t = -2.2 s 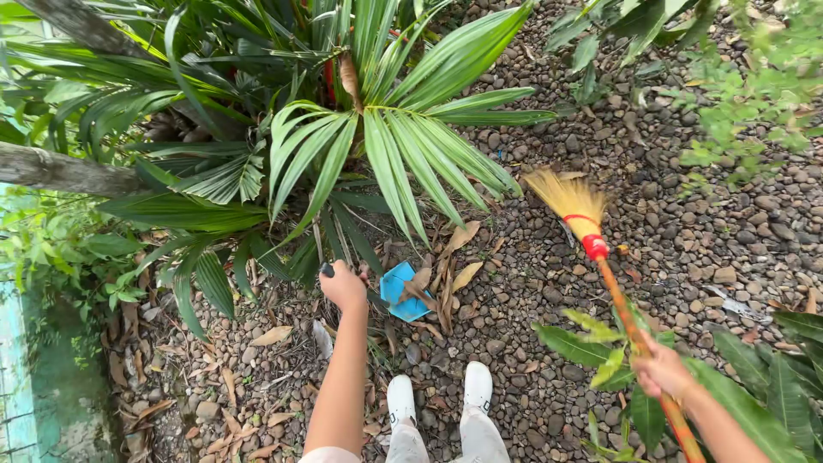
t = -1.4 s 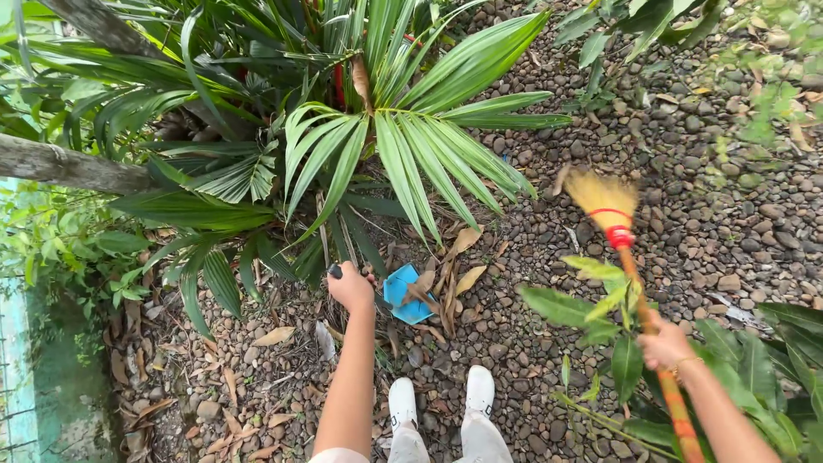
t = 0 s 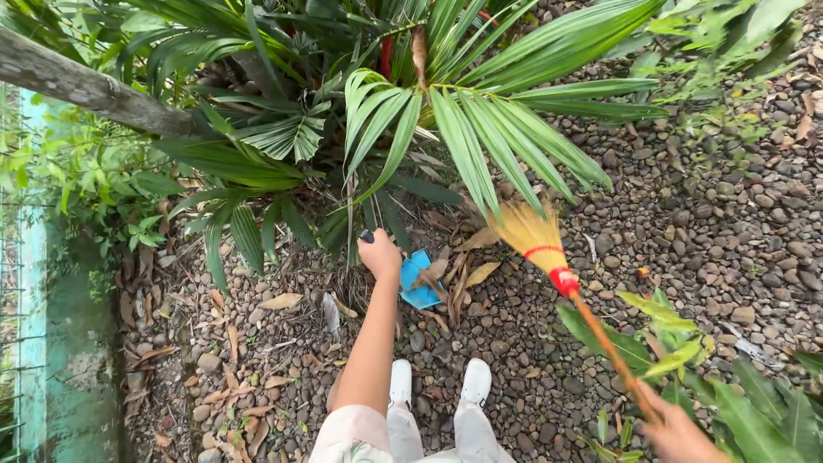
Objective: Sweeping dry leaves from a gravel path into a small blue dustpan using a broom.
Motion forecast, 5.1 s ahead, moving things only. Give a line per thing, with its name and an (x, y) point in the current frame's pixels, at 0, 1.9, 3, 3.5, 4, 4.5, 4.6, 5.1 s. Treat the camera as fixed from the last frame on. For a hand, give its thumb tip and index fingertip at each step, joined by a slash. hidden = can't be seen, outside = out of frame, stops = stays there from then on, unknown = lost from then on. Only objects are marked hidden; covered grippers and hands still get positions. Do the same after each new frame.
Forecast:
straw broom with red collar and orange handle: (566, 283) (551, 346) (533, 300) (504, 324) (528, 292) (504, 316) (505, 322) (589, 329)
pile of dry brown leaves: (462, 273) (462, 273) (458, 280) (450, 291) (451, 287) (456, 293) (456, 296) (460, 287)
left hand: (379, 230)/(380, 235) (411, 212)/(405, 214) (406, 222)/(405, 226) (408, 218)/(407, 221) (407, 212)/(404, 214) (415, 221)/(411, 225) (416, 221)/(413, 223) (414, 214)/(412, 218)
right hand: (642, 430)/(636, 379) outside (538, 319)/(546, 306) (510, 345)/(515, 344) (540, 315)/(543, 313) (514, 337)/(517, 334) (514, 344)/(517, 341) (591, 354)/(601, 356)

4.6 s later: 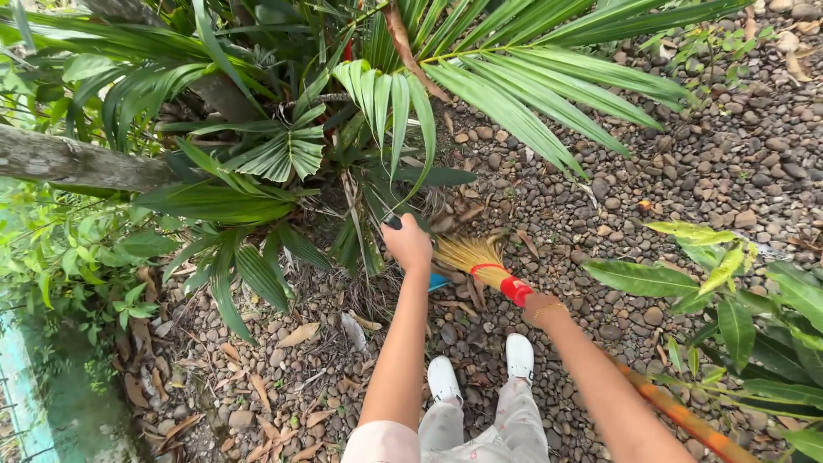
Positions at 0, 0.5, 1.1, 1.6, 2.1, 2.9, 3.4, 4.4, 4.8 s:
straw broom with red collar and orange handle: (517, 292) (600, 275) (527, 297) (601, 274) (588, 280) (451, 210) (467, 226) (544, 208) (491, 230)
blue dustpan with long black handle: (432, 277) (431, 273) (437, 272) (438, 270) (422, 271) (401, 267) (387, 265) (397, 260) (397, 265)
left hand: (407, 216)/(404, 220) (403, 210)/(402, 214) (405, 212)/(403, 214) (408, 213)/(405, 216) (378, 225)/(377, 230) (390, 230)/(389, 234) (393, 229)/(393, 234) (397, 213)/(393, 214) (401, 222)/(398, 221)
right hand: (532, 311)/(534, 307) (609, 298)/(618, 297) (539, 317)/(544, 314) (555, 260)/(555, 241) (610, 303)/(612, 296) (464, 219)/(458, 201) (472, 233)/(475, 228) (564, 222)/(562, 209) (499, 234)/(496, 221)

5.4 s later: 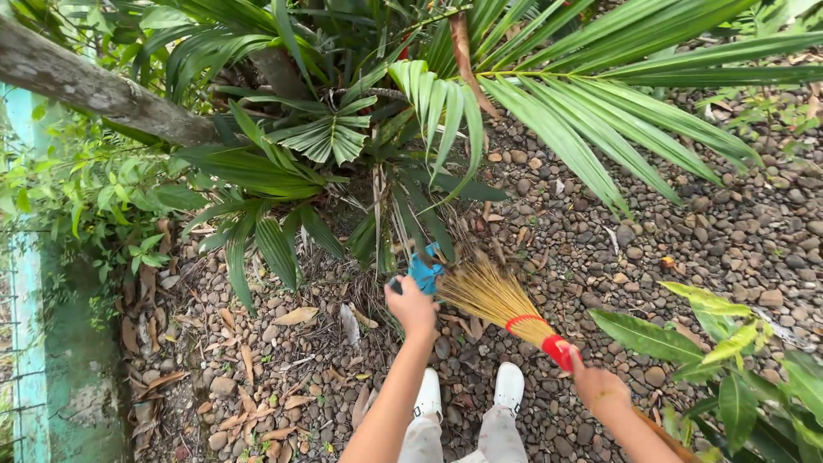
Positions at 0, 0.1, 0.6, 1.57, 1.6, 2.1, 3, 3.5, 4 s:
straw broom with red collar and orange handle: (559, 351) (572, 363) (589, 292) (590, 334) (596, 329) (578, 204) (543, 206) (532, 257) (528, 357)
blue dustpan with long black handle: (424, 271) (425, 281) (409, 335) (408, 314) (408, 315) (415, 321) (444, 298) (433, 316) (423, 355)
pile of dry brown leaves: (471, 302) (469, 298) (479, 306) (479, 306) (479, 306) (479, 306) (479, 306) (479, 306) (480, 348)
left hand: (405, 276)/(408, 279) (396, 285)/(399, 288) (364, 326)/(363, 330) (340, 303)/(340, 310) (342, 302)/(341, 309) (344, 302)/(346, 308) (389, 297)/(391, 304) (370, 299)/(372, 307) (354, 304)/(357, 308)
right hand: (586, 378)/(577, 344) (604, 389)/(590, 355) (616, 326)/(604, 286) (622, 358)/(606, 328) (625, 351)/(611, 324) (590, 204)/(597, 211) (551, 225)/(549, 215) (546, 274)/(544, 271) (543, 398)/(538, 372)

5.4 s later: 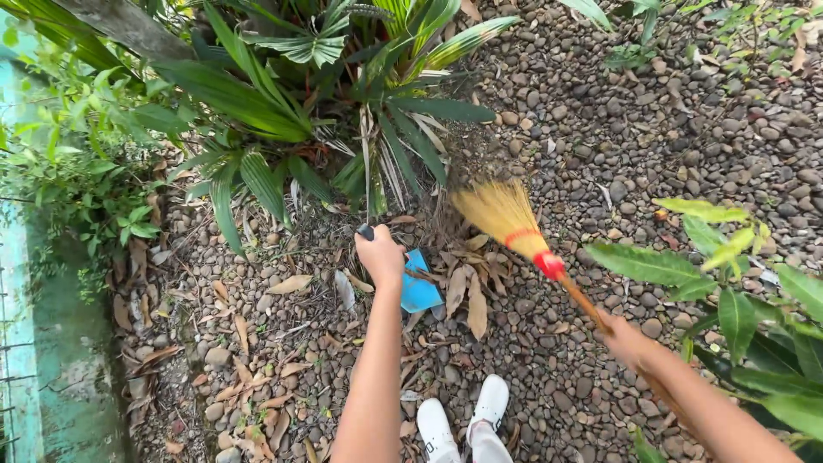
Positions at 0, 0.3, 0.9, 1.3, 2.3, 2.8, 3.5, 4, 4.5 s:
straw broom with red collar and orange handle: (550, 266) (569, 337) (481, 246) (527, 293) (520, 252) (563, 327) (604, 261) (589, 322) (579, 267)
blue dustpan with long black handle: (414, 283) (414, 288) (413, 285) (413, 286) (419, 295) (413, 290) (433, 289) (423, 290) (414, 286)
pile of dry brown leaves: (471, 280) (469, 294) (469, 301) (469, 301) (469, 301) (474, 310) (487, 305) stops
left hand: (379, 227)/(380, 234) (376, 226)/(376, 232) (374, 225)/(375, 231) (375, 235)/(375, 240) (393, 231)/(391, 236) (405, 230)/(404, 235) (407, 226)/(405, 230) (410, 223)/(409, 230) (420, 221)/(416, 226)
right hand: (601, 337)/(586, 311) (652, 438)/(633, 393) (539, 311)/(528, 286) (584, 364)/(578, 340) (564, 319)/(559, 306) (614, 405)/(610, 379) (639, 338)/(635, 323) (626, 397)/(622, 380) (612, 352)/(615, 325)

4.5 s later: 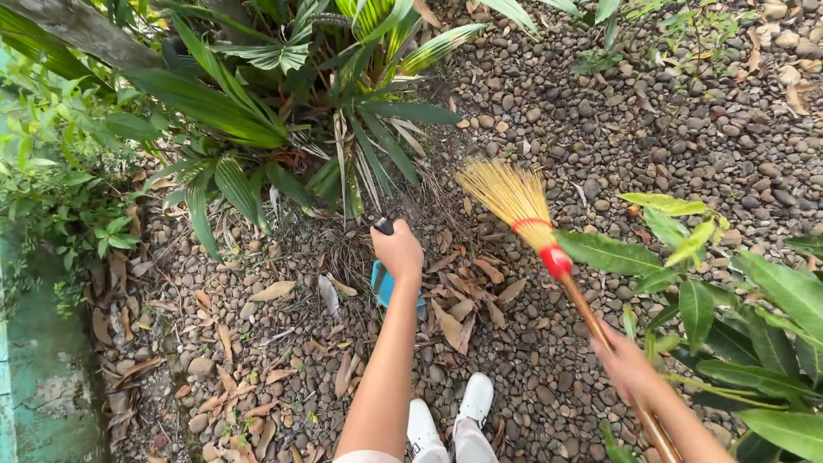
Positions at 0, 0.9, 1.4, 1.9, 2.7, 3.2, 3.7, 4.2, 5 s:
straw broom with red collar and orange handle: (557, 262) (552, 268) (525, 260) (557, 347) (530, 316) (549, 262) (549, 351) (526, 300) (544, 368)
blue dustpan with long black handle: (393, 286) (397, 284) (405, 286) (420, 295) (424, 299) (421, 300) (423, 285) (422, 322) (414, 322)
pile of dry brown leaves: (465, 295) (465, 295) (465, 295) (465, 295) (465, 295) (465, 295) (465, 295) (465, 295) (459, 325)
left hand: (397, 221)/(393, 227) (399, 216)/(380, 220) (410, 222)/(404, 227) (400, 222)/(395, 225) (402, 226)/(396, 228) (397, 232)/(392, 236) (352, 261)/(355, 273) (362, 261)/(364, 268) (364, 256)/(366, 259)
right hand: (591, 345)/(593, 318) (595, 355)/(598, 320) (540, 317)/(544, 300) (582, 456)/(590, 412) (550, 404)/(549, 362) (556, 339)/(559, 307) (595, 455)/(584, 403) (572, 408)/(560, 357) outside/(591, 438)

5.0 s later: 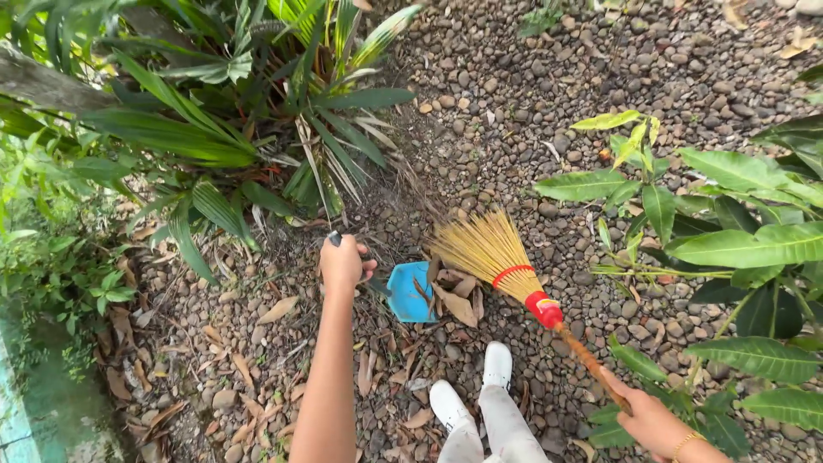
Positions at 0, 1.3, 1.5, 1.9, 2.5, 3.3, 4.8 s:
straw broom with red collar and orange handle: (545, 311) (473, 177) (465, 173) (467, 182) (502, 202) (474, 221) (562, 287)
blue dustpan with long black handle: (410, 292) (384, 297) (380, 296) (377, 294) (379, 297) (377, 296) (381, 304)
pile of dry brown leaves: (457, 291) (444, 277) (444, 277) (444, 277) (444, 277) (444, 277) (451, 295)
left hand: (349, 240)/(352, 243) (350, 254)/(353, 260) (347, 251)/(351, 260) (353, 247)/(353, 251) (349, 246)/(354, 252) (349, 248)/(352, 255) (330, 267)/(330, 266)
right hand: (623, 416)/(602, 365) (502, 199)/(511, 193) (493, 195)/(502, 179) (487, 195)/(487, 183) (528, 204)/(533, 202) (510, 235)/(502, 224) (637, 316)/(607, 291)

